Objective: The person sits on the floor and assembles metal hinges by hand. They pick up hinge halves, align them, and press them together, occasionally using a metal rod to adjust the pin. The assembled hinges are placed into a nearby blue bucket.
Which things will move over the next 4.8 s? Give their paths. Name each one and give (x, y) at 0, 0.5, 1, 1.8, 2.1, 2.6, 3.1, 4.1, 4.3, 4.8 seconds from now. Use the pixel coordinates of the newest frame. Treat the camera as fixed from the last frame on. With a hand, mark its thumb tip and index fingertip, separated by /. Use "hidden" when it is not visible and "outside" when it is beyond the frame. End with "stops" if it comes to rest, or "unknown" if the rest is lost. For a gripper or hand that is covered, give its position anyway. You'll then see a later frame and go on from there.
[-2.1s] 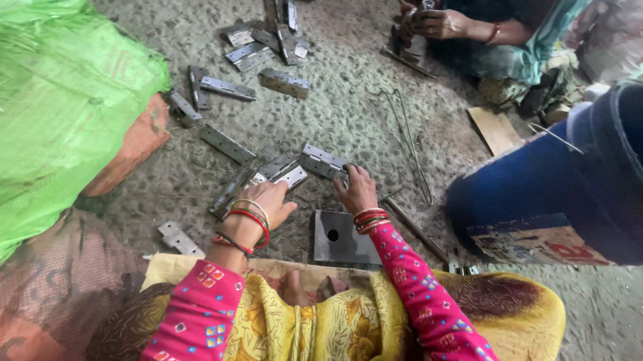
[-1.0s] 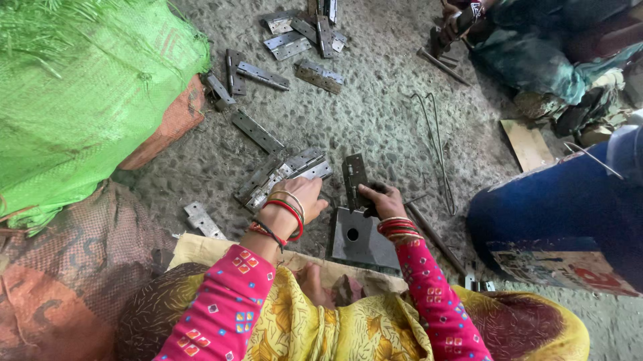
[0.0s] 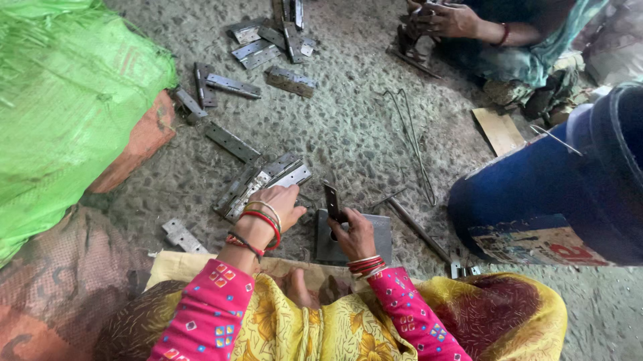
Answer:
steel butt hinge: (333, 204) (400, 187) hidden hidden hidden hidden hidden hidden hidden hidden
steel butt hinge: (292, 176) (292, 176) (292, 176) (301, 174) (295, 175) (311, 199) (329, 225) (340, 203) (344, 202) (342, 207)
left hand: (302, 208)/(289, 199) (300, 206)/(289, 192) (301, 207)/(289, 195) (299, 194)/(285, 183) (299, 195)/(285, 182) (299, 196)/(282, 186) (300, 200)/(285, 191) (304, 208)/(291, 197) stops
right hand: (331, 220)/(337, 216) (432, 196)/(425, 192) (444, 192)/(439, 182) (290, 199)/(288, 179) (294, 198)/(291, 175) (303, 200)/(303, 194) (337, 237)/(345, 212) (339, 213)/(344, 208) (343, 211)/(347, 205) (335, 211)/(339, 205)

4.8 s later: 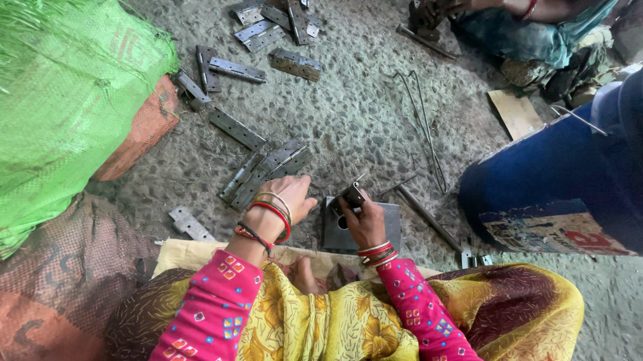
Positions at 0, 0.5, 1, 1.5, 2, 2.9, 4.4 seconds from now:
steel butt hinge: (349, 198) (352, 198) (347, 199) (350, 201) (506, 148) hidden hidden
steel butt hinge: (283, 161) (283, 161) (283, 161) (283, 161) (283, 161) (272, 167) (346, 195)
left hand: (313, 202)/(299, 191) (314, 203)/(300, 192) (313, 203)/(299, 192) (314, 206)/(302, 192) (304, 202)/(292, 182) (310, 213)/(302, 206) (304, 199)/(291, 187)
right hand: (341, 202)/(346, 195) (344, 201)/(346, 198) (345, 205)/(347, 202) (346, 207)/(353, 197) (506, 164)/(500, 149) (291, 159)/(298, 152) (337, 205)/(340, 205)

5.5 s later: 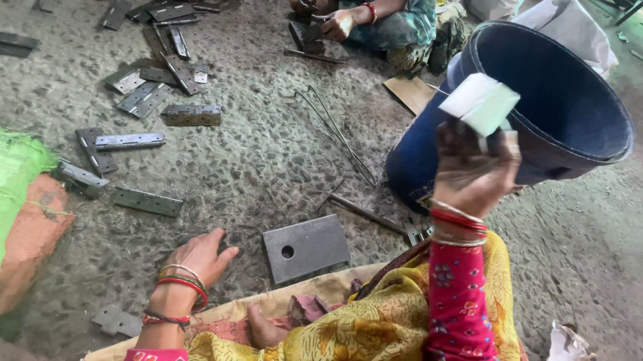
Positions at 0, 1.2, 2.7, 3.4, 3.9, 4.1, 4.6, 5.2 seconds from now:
left hand: (235, 249)/(217, 240) (223, 224)/(208, 220) (228, 231)/(213, 225) (233, 234)/(218, 231) (234, 235)/(218, 233) (233, 237)/(217, 233) (235, 239)/(219, 234) (237, 243)/(221, 238)
right hand: (507, 138)/(485, 119) (195, 260)/(192, 238) (285, 225)/(287, 209) (286, 231)/(289, 216) (287, 231)/(295, 224) (279, 230)/(284, 226) (285, 225)/(290, 219) (283, 230)/(287, 222)

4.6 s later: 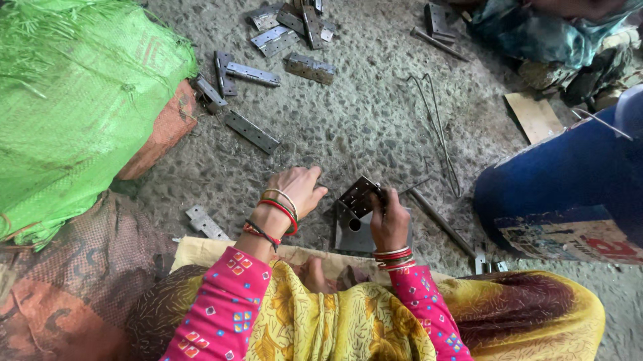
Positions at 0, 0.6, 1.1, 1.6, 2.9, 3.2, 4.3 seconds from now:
steel butt hinge: (361, 198) (357, 199) (356, 203) (378, 222) hidden hidden hidden
bent wire hook: (436, 131) (436, 131) (436, 131) (436, 131) (436, 131) (436, 131) (426, 56)
left hand: (325, 189)/(311, 180) (325, 194)/(312, 184) (325, 196)/(314, 185) (326, 198)/(317, 182) (313, 199)/(303, 181) (319, 200)/(310, 185) (322, 208)/(312, 202)
right hand: (373, 195)/(380, 191) (369, 199)/(376, 192) (373, 196)/(375, 197) (397, 187)/(390, 191) (493, 158)/(486, 159) (437, 183)/(456, 179) (375, 140)/(384, 135)

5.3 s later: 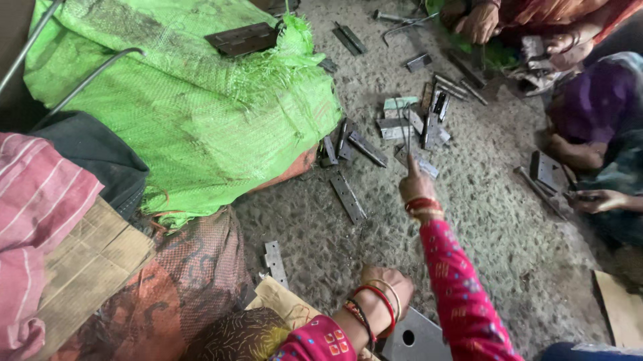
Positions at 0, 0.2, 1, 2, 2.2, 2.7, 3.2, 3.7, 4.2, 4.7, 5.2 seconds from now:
bent wire hook: (406, 135) (396, 185) (406, 128) (437, 142) (410, 181) (426, 159) (428, 238) (375, 151) (400, 223) (376, 141) (363, 128)
dark steel hinge: (346, 138) (346, 138) (346, 138) (346, 138) (346, 138) (346, 138) (346, 138) (346, 138) (338, 183) (341, 190) (341, 190)
tarnished steel hinge: (419, 162) (419, 162) (419, 162) (419, 162) (419, 162) (419, 162) (426, 211) (424, 223) stops
steel butt hinge: (395, 128) (394, 132) (390, 175) (390, 175) (390, 175) (390, 175) (390, 175) (390, 175) (365, 194) (365, 211) (365, 211)
steel butt hinge: (400, 105) (350, 165) (350, 165) (350, 165) (350, 165) (350, 165) (350, 165) (350, 165) hidden hidden hidden
dark steel hinge: (430, 131) (430, 131) (430, 131) (430, 131) (408, 140) (399, 154) (396, 194) (399, 203) (401, 212) stops
left hand: (398, 301)/(396, 297) (397, 302)/(395, 292) (393, 293)/(392, 291) (394, 299)/(394, 292) (392, 299)/(392, 292) (393, 297)/(390, 292) (392, 298)/(389, 291) (388, 294)/(386, 291) (385, 315)/(382, 304) (388, 312)/(376, 300) (390, 315)/(382, 297)
right hand: (409, 179)/(412, 151) (397, 248)/(402, 217) (407, 168)/(410, 146) (418, 184)/(429, 164) (409, 224)/(413, 195) (421, 198)/(431, 173) (437, 313)/(446, 275) (380, 205)/(385, 173) (423, 302)/(420, 261) (382, 202)/(389, 172) (390, 180)/(377, 154)

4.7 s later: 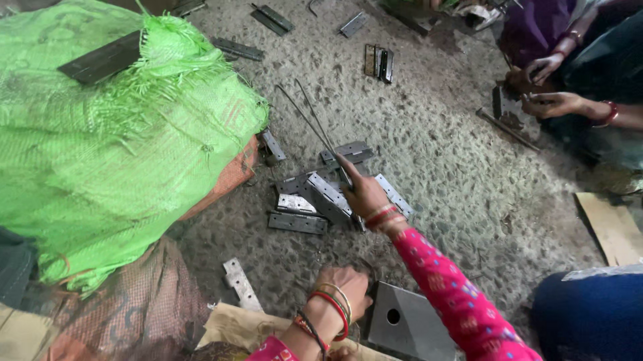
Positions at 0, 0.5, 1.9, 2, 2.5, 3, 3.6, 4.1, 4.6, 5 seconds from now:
bent wire hook: (313, 125) (300, 114) (256, 50) (251, 48) (295, 84) (359, 207) (353, 159) (368, 201) (367, 199) (419, 264)
dark steel hinge: (223, 55) (223, 55) (223, 55) (223, 55) (277, 74) (315, 144) (307, 150) (307, 150) (321, 173) (329, 195)
dark steel hinge: (239, 48) (239, 48) (239, 48) (239, 48) (291, 58) (340, 107) (328, 140) hidden hidden hidden
left hand: (369, 302)/(356, 292) (371, 304)/(361, 288) (363, 313)/(354, 293) (356, 317)/(348, 299) (345, 319)/(338, 308) (366, 317)/(362, 300) (363, 292)/(353, 275) (363, 292)/(353, 278) (364, 292)/(354, 283) (360, 287)/(349, 278)
right hand: (342, 187)/(340, 153) (349, 159)/(328, 135) (282, 103)/(276, 76) (281, 98)/(271, 74) (334, 141)/(316, 115) (404, 279)/(395, 236) (380, 213)/(376, 187) (400, 283)/(402, 244) (387, 268)/(390, 228) (441, 337)/(447, 298)

